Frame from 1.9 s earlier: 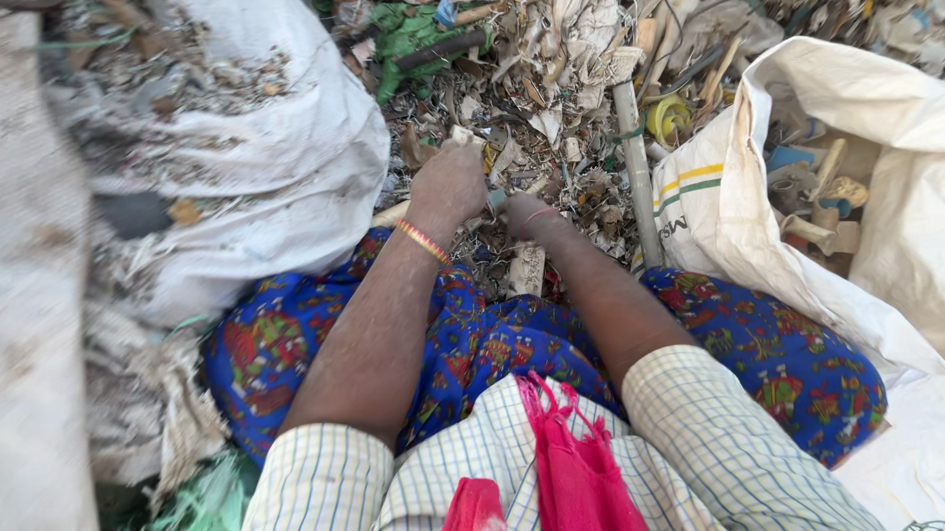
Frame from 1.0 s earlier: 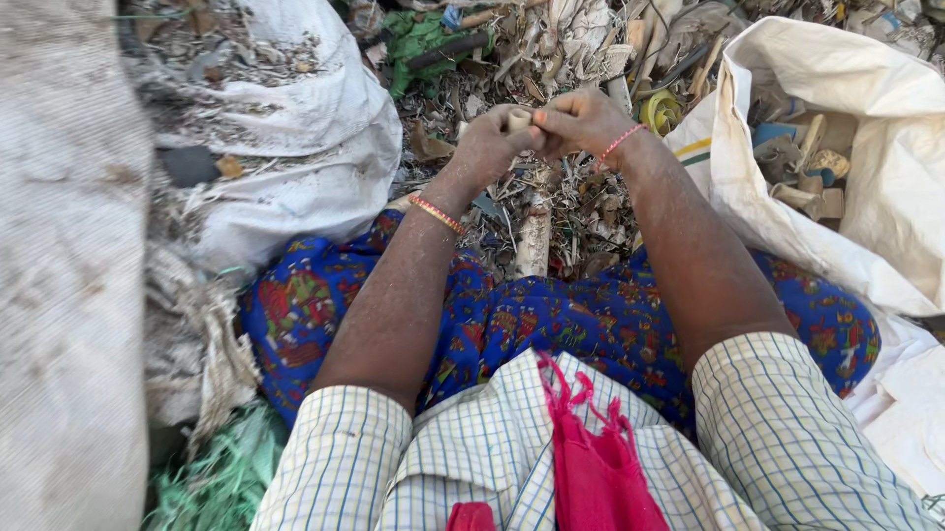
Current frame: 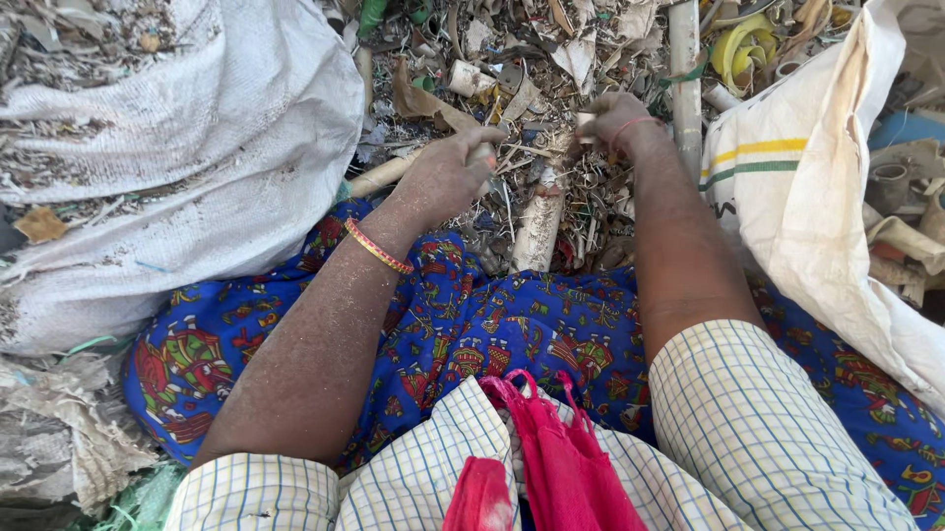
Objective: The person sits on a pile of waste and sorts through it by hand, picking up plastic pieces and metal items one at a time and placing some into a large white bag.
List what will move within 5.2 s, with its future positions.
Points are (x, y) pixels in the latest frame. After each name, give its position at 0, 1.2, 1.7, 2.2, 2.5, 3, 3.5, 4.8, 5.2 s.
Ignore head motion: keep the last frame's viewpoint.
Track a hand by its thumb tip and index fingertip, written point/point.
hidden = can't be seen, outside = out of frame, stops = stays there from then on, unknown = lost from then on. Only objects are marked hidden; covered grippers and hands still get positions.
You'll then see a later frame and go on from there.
short cream plastic pipe: (481, 153) (466, 126) (465, 122) (462, 122) (456, 120) (443, 108) (435, 87) (422, 119) (410, 108)
flat tan plastic shard: hidden hidden hidden hidden hidden (521, 99) (504, 90) (482, 108) (473, 94)
small brown plastic shard: hidden hidden (526, 131) (496, 133) (490, 130) (481, 114) hidden hidden hidden
left hand: (496, 152)/(506, 130) (479, 149)/(452, 112) (490, 142)/(462, 124) (486, 147)/(457, 106) (479, 143)/(455, 111) (471, 125)/(463, 120) (459, 115)/(468, 128) (468, 112)/(466, 114) (456, 96)/(455, 93)
right hand: (583, 133)/(586, 108) (586, 181)/(580, 151) (535, 123)/(516, 115) (576, 156)/(567, 134) (573, 131)/(576, 117) (534, 92)/(515, 67) (514, 80)/(508, 55) (617, 146)/(632, 102) (604, 102)/(598, 101)

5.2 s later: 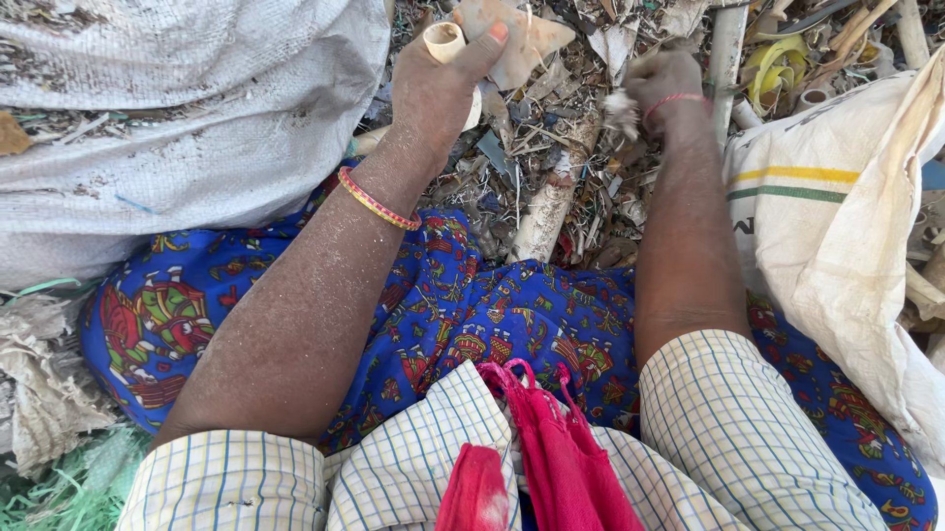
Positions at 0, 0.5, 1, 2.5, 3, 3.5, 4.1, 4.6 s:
short cream plastic pipe: (444, 44) (463, 29) (535, 31) (473, 43) (474, 32) (498, 38) (590, 159) (521, 96)
flat tan plastic shard: (515, 38) (552, 30) (615, 19) (547, 12) (540, 3) (565, 31) (635, 200) (579, 114)
cream fitting with teal end: hidden hidden hidden hidden hidden hidden (687, 201) (689, 242)
left hand: (499, 35)/(493, 36) (520, 18)/(520, 31) (587, 14)/(556, 15) (531, 13)/(526, 6) (531, 7)/(521, 10) (547, 32)/(531, 46) (638, 201)/(624, 182) (566, 111)/(539, 118)
right hand: (630, 80)/(624, 80) (559, 78)/(563, 67) (523, 83)/(528, 55) (609, 21)/outside (642, 4)/outside (597, 99)/(606, 105) (690, 218)/(682, 175) (707, 230)/(699, 211)

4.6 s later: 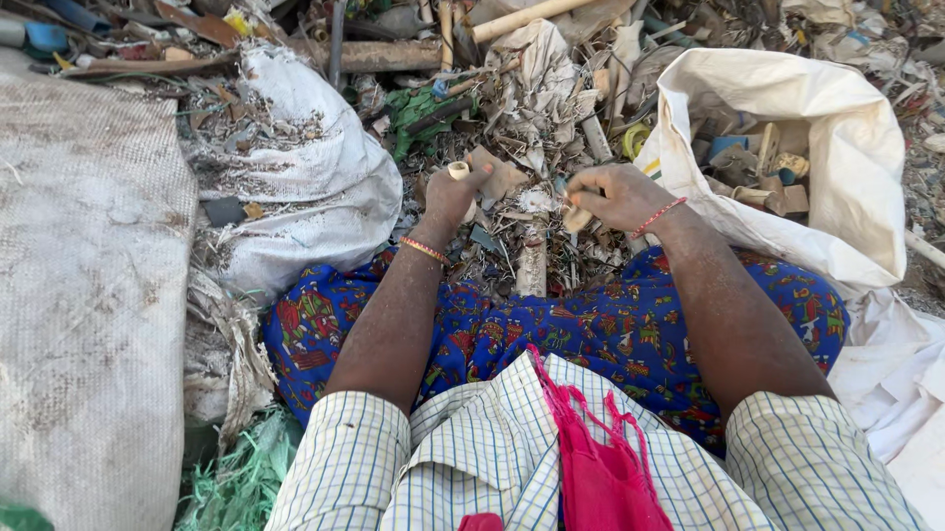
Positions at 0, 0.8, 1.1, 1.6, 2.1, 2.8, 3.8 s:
short cream plastic pipe: (459, 173) (489, 190) (490, 189) (484, 188) (530, 189) (510, 202) hidden
flat tan plastic shard: (498, 174) (530, 207) (554, 187) (562, 184) (553, 212) (558, 204) hidden
left hand: (487, 172)/(476, 184) (516, 179)/(518, 195) (526, 186)/(530, 185) (518, 187)/(524, 181) (541, 224)/(546, 195) (550, 191)/(559, 181) (786, 128)/(792, 82)
right hand: (577, 202)/(574, 197) (535, 198)/(535, 189) (565, 170)/(553, 176) (578, 169)/(566, 169) (569, 167)/(531, 185) (537, 217)/(524, 203) (876, 78)/(899, 72)

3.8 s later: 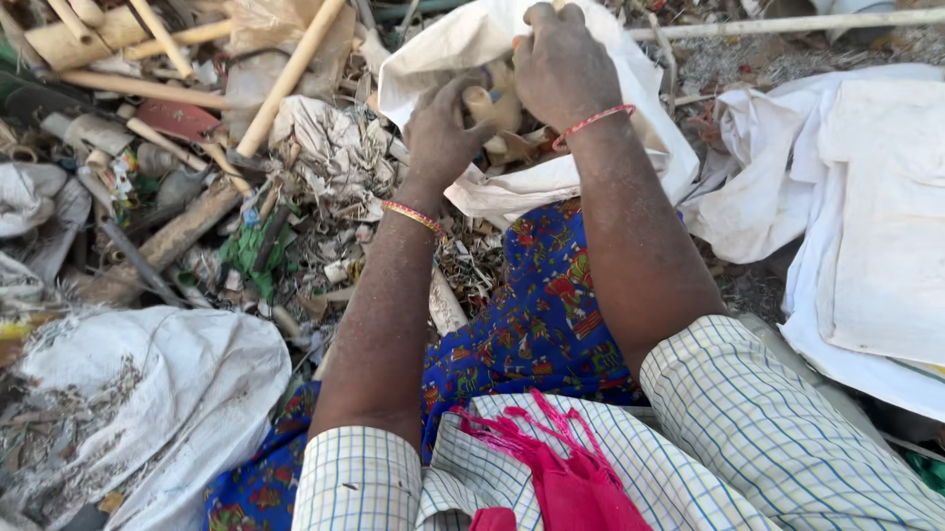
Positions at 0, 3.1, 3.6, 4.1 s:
right hand: (515, 40)/(531, 20) (405, 309)/(391, 285) (410, 304)/(398, 281) (402, 306)/(395, 284)

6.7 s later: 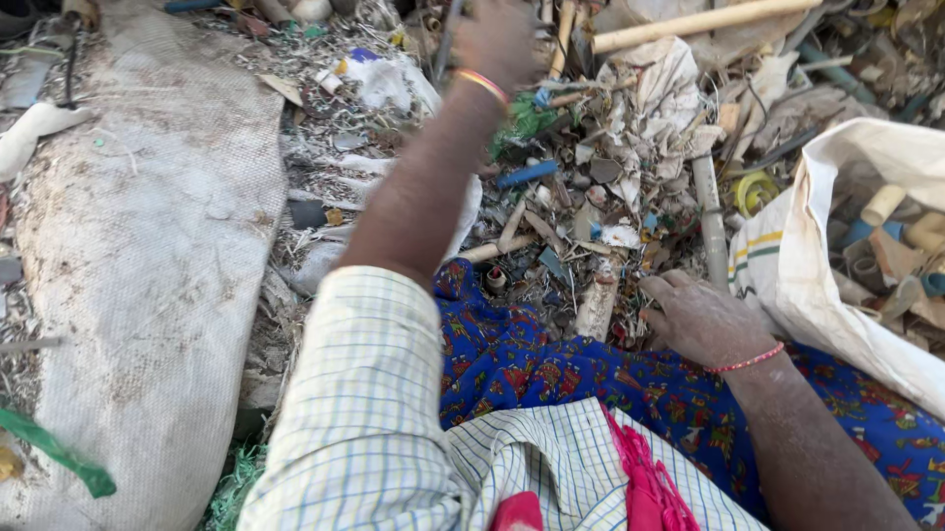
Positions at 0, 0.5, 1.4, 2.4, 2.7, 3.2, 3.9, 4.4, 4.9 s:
dark blue bottle cap: (362, 56) (444, 130) (597, 267) (635, 234) (636, 235) (603, 246) (573, 207) (553, 181) hidden
right hand: (645, 315)/(648, 282) (638, 309)/(650, 288) (596, 299)/(613, 242) (660, 227)/(641, 232) (657, 226)/(636, 230) (622, 234)/(610, 235) (501, 294)/(494, 279) (520, 265)/(514, 253) (695, 246)/(698, 180)

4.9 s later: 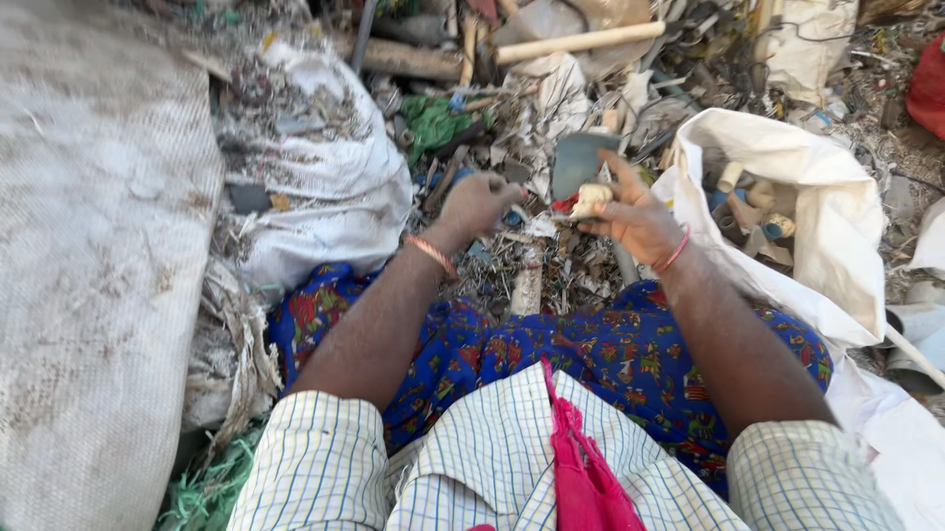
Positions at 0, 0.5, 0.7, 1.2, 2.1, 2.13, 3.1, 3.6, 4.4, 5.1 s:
curved grey-blue plastic sheet: (582, 164) (612, 173) (613, 170) (561, 188) (573, 193) (574, 191) (515, 158) (497, 163) (492, 152) (507, 144)
cream pipe fitting: (591, 201) (607, 204) (606, 202) (576, 227) (538, 191) (536, 189) hidden hidden hidden hidden
left hand: (523, 187)/(516, 200) (535, 206)/(522, 200) (534, 211)/(522, 186) (563, 247)/(572, 200) (546, 208)/(533, 168) (543, 207)/(531, 168) (531, 163)/(515, 153) (500, 166)/(473, 152) (480, 145)/(492, 155) (500, 149)/(520, 155)
right hand: (600, 205)/(597, 154) (607, 215)/(604, 182) (610, 207)/(609, 184) (567, 245)/(579, 199) (588, 229)/(583, 201) (591, 227)/(587, 200) (554, 180)/(530, 144) (533, 207)/(526, 198) (510, 167)/(501, 165) (511, 144)/(507, 137)

